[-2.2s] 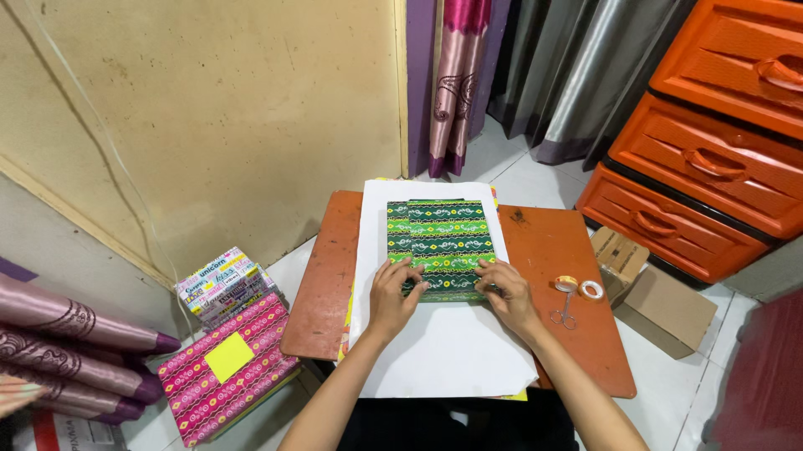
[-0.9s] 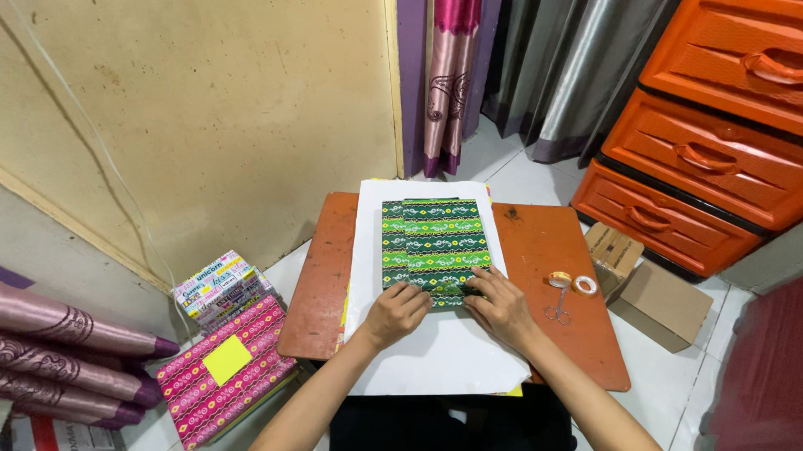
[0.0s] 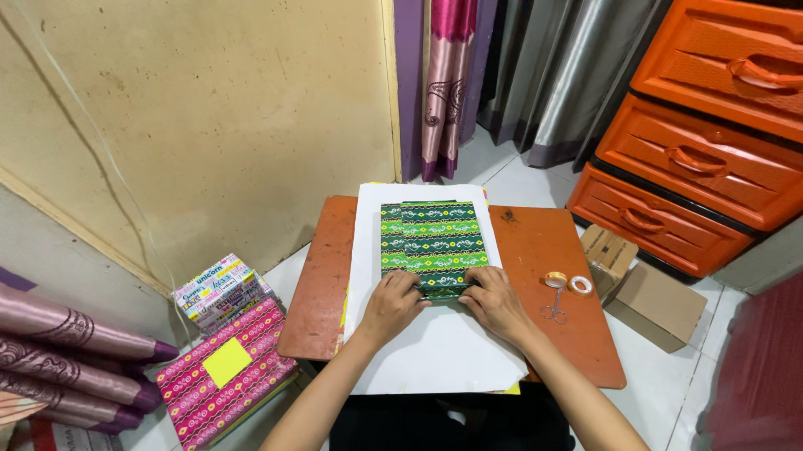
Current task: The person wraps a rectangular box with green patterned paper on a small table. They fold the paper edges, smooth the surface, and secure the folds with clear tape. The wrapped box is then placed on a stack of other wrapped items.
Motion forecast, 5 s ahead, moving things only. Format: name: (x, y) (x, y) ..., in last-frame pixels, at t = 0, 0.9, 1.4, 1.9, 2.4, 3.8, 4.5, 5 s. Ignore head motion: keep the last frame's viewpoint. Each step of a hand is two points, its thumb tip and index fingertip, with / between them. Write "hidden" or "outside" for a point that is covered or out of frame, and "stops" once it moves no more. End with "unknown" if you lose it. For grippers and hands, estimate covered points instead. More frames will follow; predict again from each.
left hand: (427, 306)/(416, 299) (425, 297)/(418, 292) (425, 294)/(416, 291) (422, 294)/(424, 281) (425, 289)/(426, 283) (425, 286)/(428, 283) (415, 287)/(426, 281) (445, 299)/(451, 275)
right hand: (461, 302)/(467, 296) (454, 307)/(456, 295) (458, 292)/(464, 287) (456, 289)/(464, 284) (446, 296)/(449, 275) (469, 292)/(469, 274) stops

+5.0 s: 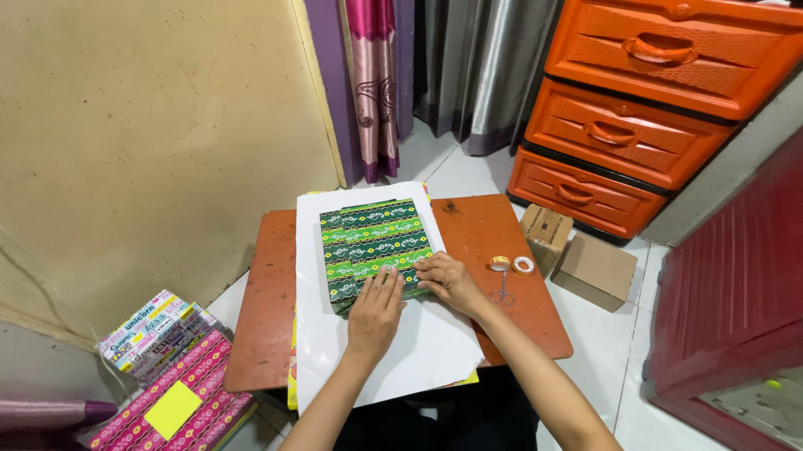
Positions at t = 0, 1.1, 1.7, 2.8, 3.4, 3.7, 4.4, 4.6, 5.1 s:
roll of clear tape: (499, 263) (496, 258) (417, 271) hidden (393, 281) (384, 277) (382, 277) (384, 279) (388, 282)
left hand: (398, 303)/(400, 277) (394, 286)/(400, 284) (398, 297)/(405, 290) (404, 293)/(401, 293) (396, 276)/(400, 274) (383, 264)/(392, 272) (378, 259)/(393, 269) (380, 260)/(394, 270) (394, 273)/(398, 273)
right hand: (420, 285)/(418, 276) (503, 264)/(503, 252) (428, 271)/(417, 257) (416, 290)/(413, 272) (411, 277)/(404, 270) (400, 271)/(396, 262) (406, 270)/(403, 254) (397, 277)/(393, 263) (398, 262)/(398, 265)

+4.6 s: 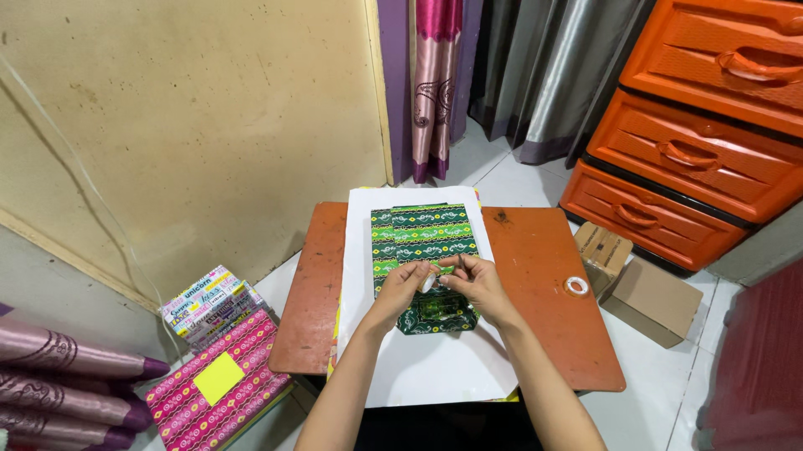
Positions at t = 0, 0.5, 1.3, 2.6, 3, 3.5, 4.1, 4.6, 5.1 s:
left hand: (426, 263)/(438, 274) (438, 277)/(442, 278) (439, 274)/(442, 271) (435, 272)/(440, 258) (436, 272)/(441, 258) (437, 274)/(441, 257) (438, 280)/(443, 265) (439, 282)/(444, 266) (435, 282)/(441, 260)
right hand: (442, 282)/(438, 267) (444, 266)/(443, 270) (452, 260)/(451, 262) (448, 286)/(440, 273) (481, 285)/(481, 282) (464, 299)/(460, 285) (463, 309)/(460, 298) stops

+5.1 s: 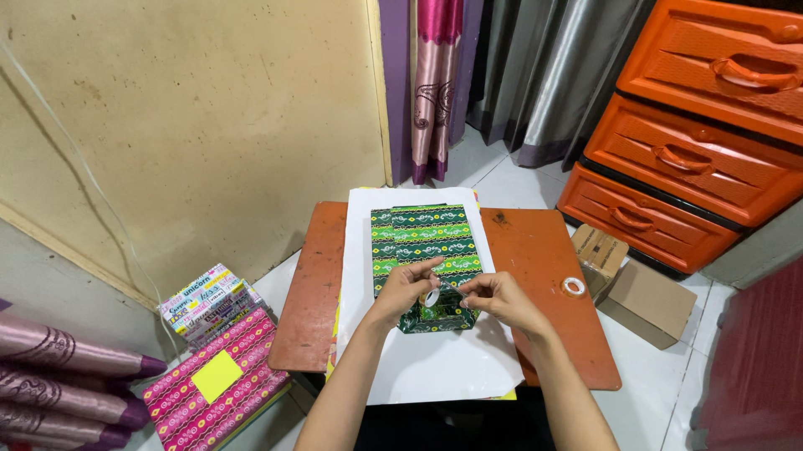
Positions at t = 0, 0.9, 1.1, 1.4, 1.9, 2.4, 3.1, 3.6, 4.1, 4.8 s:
roll of clear tape: (430, 296) (430, 295) (431, 296) (443, 285) (521, 264) (535, 273) (527, 272) stops
small metal scissors: (455, 288) (450, 287) (454, 286) (465, 293) (532, 283) (530, 285) (526, 294) stops
left hand: (436, 282)/(442, 260) (439, 279)/(426, 243) (439, 279)/(420, 242) (442, 278)/(410, 238) (423, 291)/(420, 236) (420, 295)/(432, 247) (420, 294)/(436, 251) (422, 288)/(435, 255) (412, 302)/(430, 282) (429, 321)/(426, 299)
right hand: (463, 304)/(458, 295) (463, 302)/(460, 288) (465, 302)/(462, 288) (468, 305)/(468, 291) (531, 286)/(537, 278) (532, 295)/(535, 289) (436, 248)/(432, 245) (455, 295)/(456, 269) (450, 316)/(438, 296) (447, 307)/(439, 288)

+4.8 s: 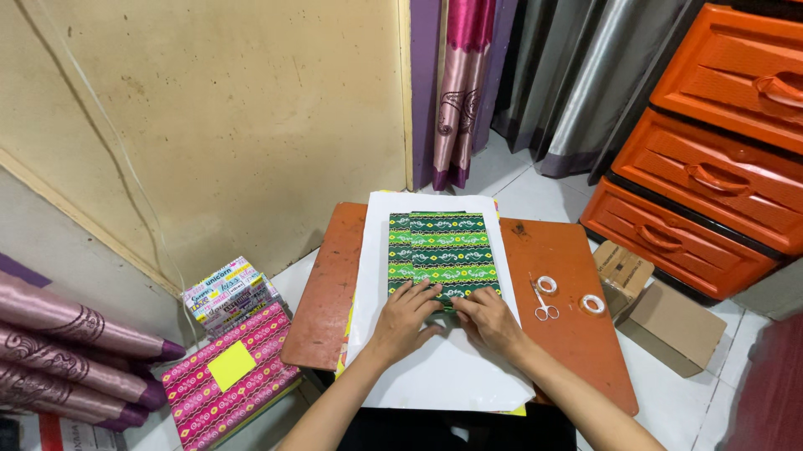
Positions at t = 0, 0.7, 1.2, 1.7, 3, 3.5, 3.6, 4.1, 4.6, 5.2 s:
left hand: (440, 329)/(439, 307) (434, 306)/(429, 305) (435, 303)/(437, 293) (436, 302)/(437, 295) (430, 297)/(435, 292) (431, 298)/(435, 294) (431, 299)/(435, 293) (432, 300)/(435, 293) (439, 304)/(436, 294) (439, 303)/(434, 294)
right hand: (459, 316)/(452, 297) (456, 305)/(462, 285) (456, 302)/(470, 289) (462, 304)/(474, 277) (442, 311)/(445, 303) (444, 308)/(445, 297) (444, 305)/(445, 297) (445, 299)/(446, 294) (445, 298)/(445, 295) (441, 295)/(449, 278)

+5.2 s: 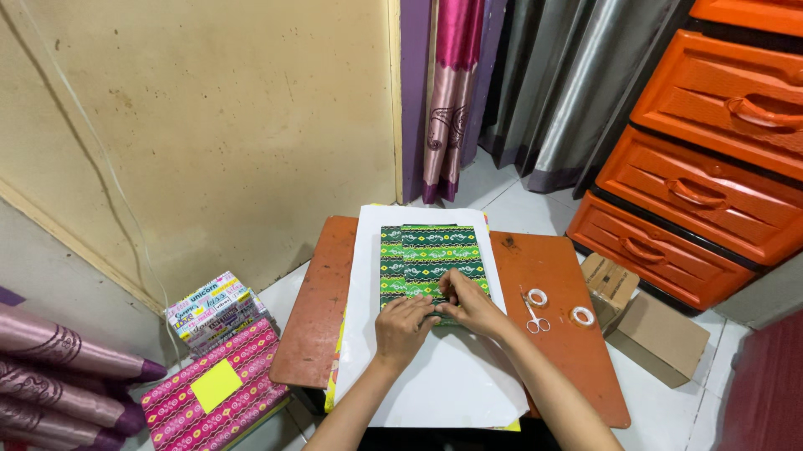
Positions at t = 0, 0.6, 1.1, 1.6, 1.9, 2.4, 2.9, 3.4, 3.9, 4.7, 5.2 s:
box wrapped in green patterned paper: (432, 276) (433, 278) (434, 276) (436, 274) (438, 276) (437, 278) (439, 276) (438, 272) (447, 258) (425, 301) (431, 301)
left hand: (436, 318)/(430, 309) (435, 314)/(435, 309) (436, 313)/(434, 311) (437, 307)/(439, 291) (424, 229)/(417, 208) (418, 227)/(414, 226) (386, 213)/(386, 205) (389, 227)/(390, 226) (394, 199)/(399, 209) (380, 273)/(367, 256) (385, 278)/(375, 248)
right hand: (438, 310)/(445, 293) (447, 322)/(445, 311) (445, 322)/(445, 316) (454, 276)/(450, 271) (445, 221)/(443, 207) (439, 224)/(439, 222) (448, 233)/(451, 209) (429, 336)/(411, 319) (454, 310)/(443, 296) (470, 292)/(477, 270) (461, 277)/(478, 254)

